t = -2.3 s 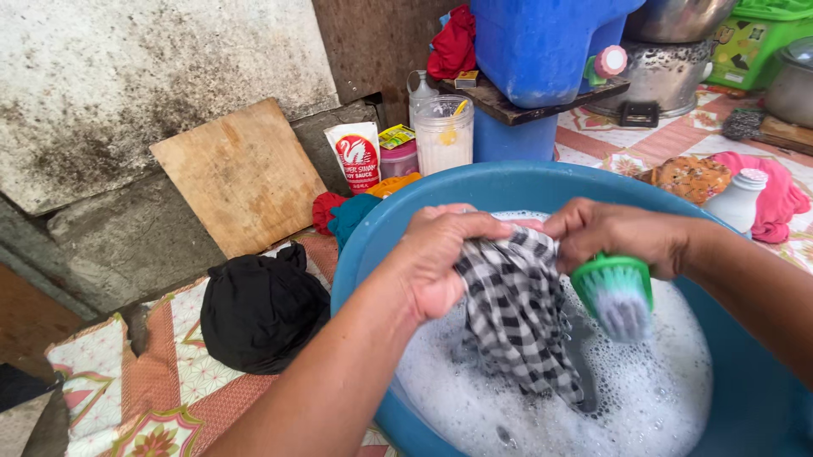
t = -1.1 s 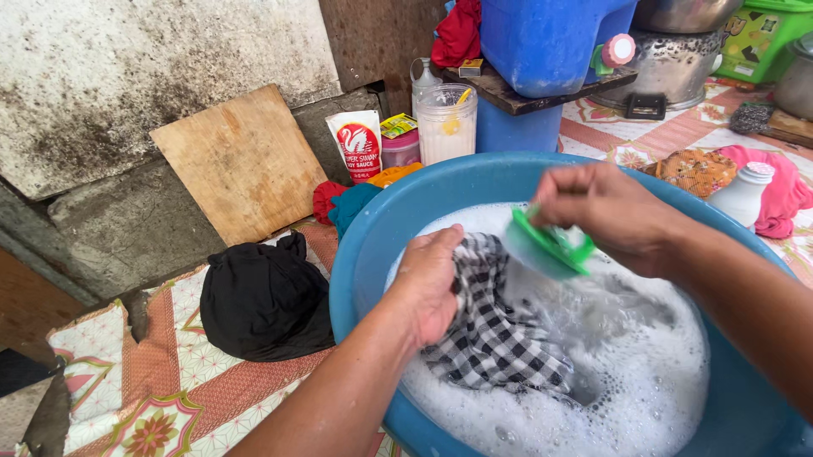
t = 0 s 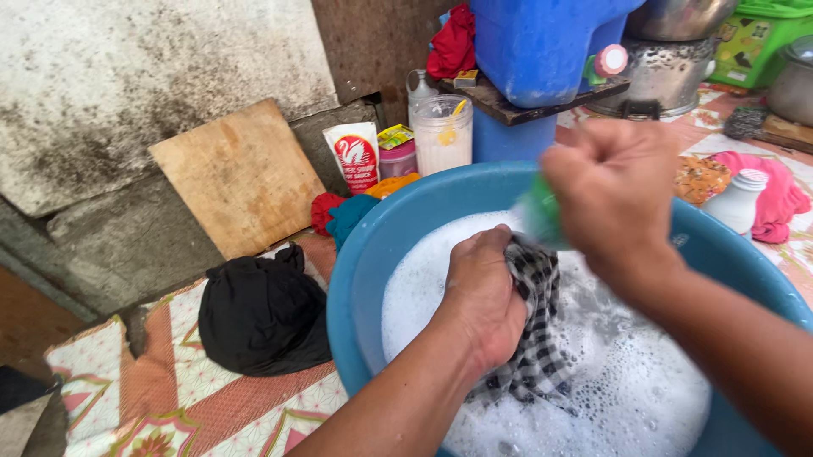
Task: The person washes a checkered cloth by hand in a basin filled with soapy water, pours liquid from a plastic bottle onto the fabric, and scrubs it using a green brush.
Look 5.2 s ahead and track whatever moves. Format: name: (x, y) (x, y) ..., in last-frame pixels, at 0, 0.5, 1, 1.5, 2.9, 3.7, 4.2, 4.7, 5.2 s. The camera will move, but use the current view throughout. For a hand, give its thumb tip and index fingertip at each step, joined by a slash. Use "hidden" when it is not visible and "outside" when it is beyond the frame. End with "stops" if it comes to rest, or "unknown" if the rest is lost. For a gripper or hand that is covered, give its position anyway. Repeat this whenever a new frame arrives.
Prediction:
black and white checkered cloth: (533, 324) (531, 319) (537, 320) (510, 307) (536, 318) (527, 315) (524, 325) (533, 313) (513, 308)
green scrub brush: (544, 212) (546, 215) (541, 206) (595, 265) (530, 230) (531, 221) (516, 218) (541, 209) (599, 257)
left hand: (507, 224)/(528, 227) (494, 230)/(517, 226) (506, 219)/(527, 212) (474, 204)/(496, 211) (497, 225)/(519, 220) (490, 223)/(510, 220) (486, 214)/(514, 213) (502, 219)/(523, 219) (472, 217)/(491, 217)
right hand: (557, 166)/(580, 202) (560, 171)/(584, 203) (563, 161)/(592, 196) (562, 226)/(536, 212) (546, 179)/(571, 208) (531, 163)/(559, 198) (531, 166)/(565, 195) (559, 159)/(582, 189) (576, 208)/(575, 207)

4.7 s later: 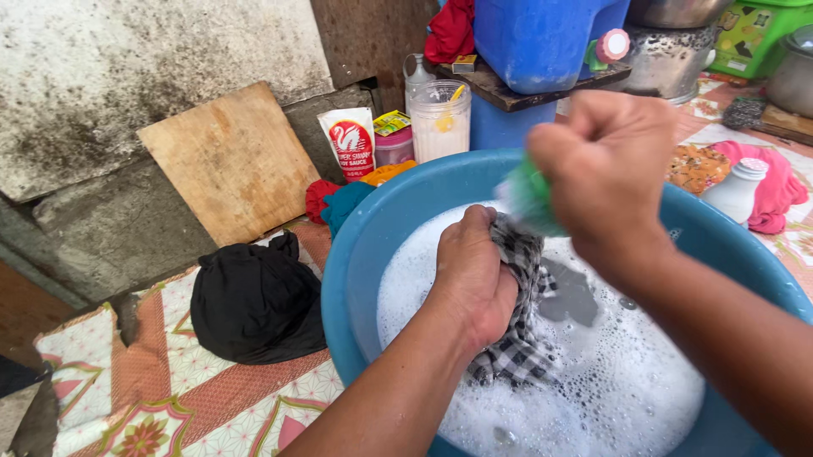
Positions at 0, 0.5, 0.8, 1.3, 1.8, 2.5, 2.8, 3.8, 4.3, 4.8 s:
black and white checkered cloth: (523, 305) (503, 300) (489, 299) (505, 295) (487, 319) (507, 319) (509, 307) (492, 321) (501, 330) (514, 336)
green scrub brush: (531, 199) (589, 249) (628, 280) (640, 249) (596, 288) (498, 217) (550, 215) (537, 234) (540, 249) (522, 242)
left hand: (492, 210)/(514, 210) (462, 208)/(481, 209) (413, 204)/(422, 213) (464, 236)/(481, 230) (463, 243)/(476, 247) (467, 210)/(491, 203) (478, 219)/(499, 222) (486, 232)/(493, 232) (511, 257)/(520, 233) (543, 278)/(547, 264)
right hand: (549, 149)/(573, 179) (567, 200)/(565, 199) (556, 260)/(574, 264) (570, 212)/(572, 227) (554, 277)/(557, 275) (503, 168)/(534, 201) (541, 159)/(567, 194) (549, 211)/(584, 226) (557, 230)/(600, 241) (544, 200)/(590, 222)

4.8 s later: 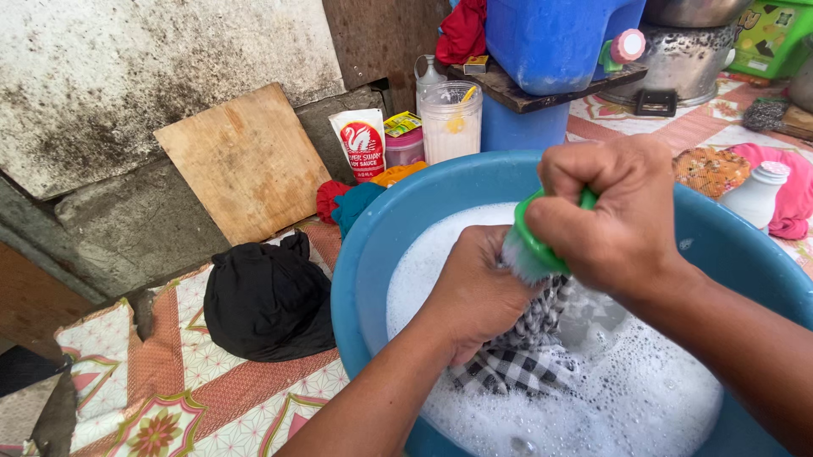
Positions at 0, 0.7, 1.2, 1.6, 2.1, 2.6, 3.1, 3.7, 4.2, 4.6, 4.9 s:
black and white checkered cloth: (527, 336) (519, 314) (522, 316) (522, 315) (523, 317) (521, 317) (506, 307) (509, 304) (514, 302) (524, 334) (522, 318)
green scrub brush: (536, 241) (581, 221) (579, 223) (567, 221) (562, 221) (567, 217) (606, 253) (629, 243) (631, 261) (505, 240) (569, 216)
left hand: (558, 278)/(562, 264) (507, 271)/(525, 235) (506, 269)/(514, 237) (515, 263)/(521, 232) (516, 267)/(521, 232) (503, 269)/(512, 231) (477, 255)/(492, 226) (453, 309)/(470, 262) (465, 208)/(479, 217) (507, 235)/(526, 236) (509, 235)/(524, 254)
right hand: (560, 199)/(607, 222) (584, 175)/(619, 199) (579, 188)/(614, 211) (568, 188)/(605, 208) (566, 183)/(598, 205) (569, 185)/(600, 208) (573, 210)/(586, 218) (571, 211)/(560, 215) (561, 227)/(571, 238) (518, 194)/(558, 221) (567, 174)/(603, 199)

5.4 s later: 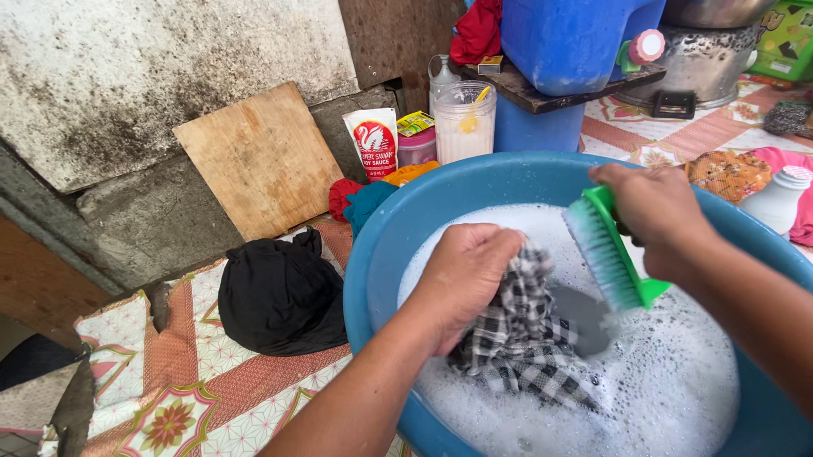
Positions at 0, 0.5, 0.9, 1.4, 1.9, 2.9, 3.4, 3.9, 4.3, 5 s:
black and white checkered cloth: (521, 328) (504, 328) (532, 323) (532, 323) (530, 318) (499, 303) (524, 284) (506, 302) (540, 320) (547, 304)
green scrub brush: (612, 249) (588, 220) (546, 224) (544, 217) (539, 220) (633, 287) (673, 226) (642, 276) (509, 233) (565, 217)
left hand: (517, 242)/(524, 268) (496, 231)/(500, 252) (509, 227)/(523, 232) (508, 223)/(524, 231) (495, 213)/(508, 219) (443, 191)/(447, 200) (463, 178)/(481, 185) (439, 229)/(450, 238) (492, 233)/(519, 233) (517, 215)/(534, 213)
right hand: (596, 176)/(601, 197) (576, 165)/(594, 185) (553, 185)/(588, 210) (554, 173)/(587, 200) (553, 175)/(580, 204) (572, 260)/(566, 265) (600, 201)/(592, 206) (572, 232)/(593, 242) (510, 186)/(549, 212) (573, 163)/(594, 193)

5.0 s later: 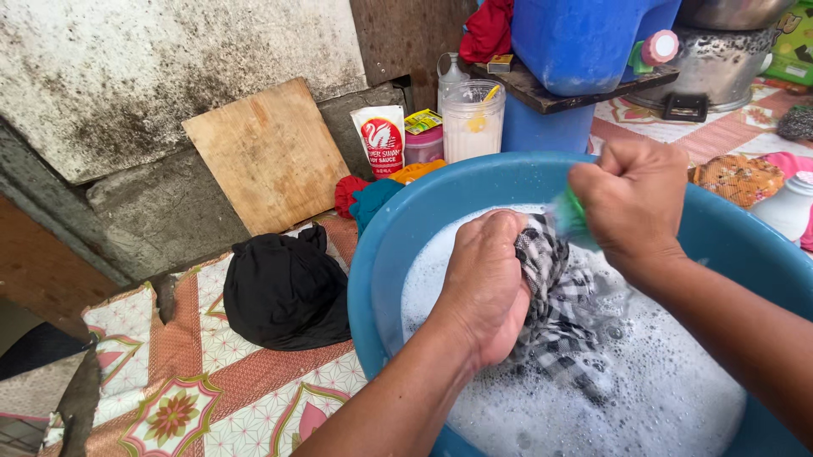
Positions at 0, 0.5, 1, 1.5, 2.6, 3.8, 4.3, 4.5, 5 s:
black and white checkered cloth: (551, 305) (551, 307) (549, 300) (550, 296) (531, 316) (543, 329) (541, 318) (541, 314) (549, 312)
green scrub brush: (572, 218) (572, 228) (570, 217) (575, 209) (632, 258) (494, 228) (534, 210) (537, 214) (534, 203)
left hand: (524, 215)/(540, 214) (516, 220)/(535, 211) (508, 203)/(529, 203) (503, 194)/(524, 190) (512, 286)/(515, 251) (494, 198)/(510, 193) (494, 202)/(512, 199) (501, 205)/(519, 202) (505, 196)/(526, 194)
right hand: (581, 164)/(601, 195) (581, 174)/(601, 202) (583, 164)/(604, 194) (589, 154)/(608, 182) (569, 230)/(559, 237) (522, 173)/(560, 200) (549, 165)/(579, 193) (550, 166)/(581, 195) (554, 151)/(580, 180)

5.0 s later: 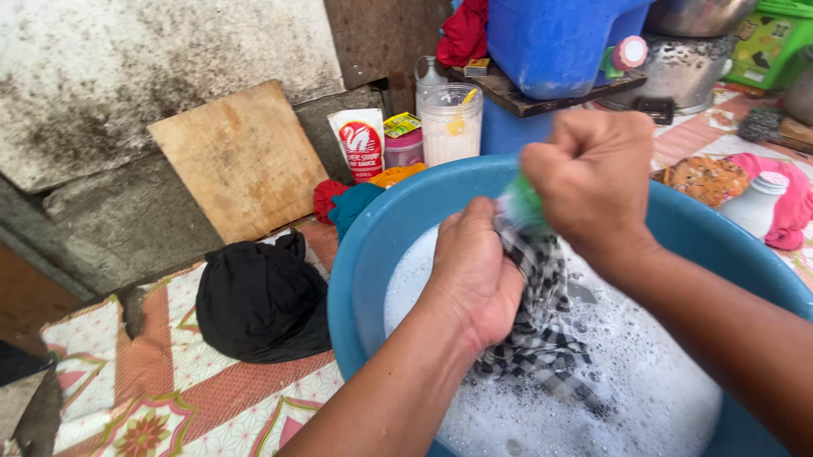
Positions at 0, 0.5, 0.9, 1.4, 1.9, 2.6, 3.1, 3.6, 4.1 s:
black and white checkered cloth: (539, 315) (545, 318) (525, 332) (524, 321) (492, 301) (513, 305) (535, 308) stops
green scrub brush: (523, 206) (524, 202) (505, 238) (511, 224) (622, 292) (583, 220) (571, 213) (580, 215) (573, 208)
left hand: (494, 199)/(515, 196) (502, 205)/(530, 198) (486, 206)/(508, 207) (484, 207)/(514, 207) (422, 192)/(449, 204) (475, 219)/(497, 222) (489, 218)/(513, 211) (487, 209)/(509, 201) (481, 212)/(498, 209)
right hand: (542, 153)/(568, 182) (539, 150)/(561, 180) (530, 182)/(568, 209) (527, 170)/(570, 198) (546, 284)/(537, 285) (551, 167)/(558, 179) (579, 155)/(601, 181) (585, 157)/(609, 184) (584, 151)/(605, 181)

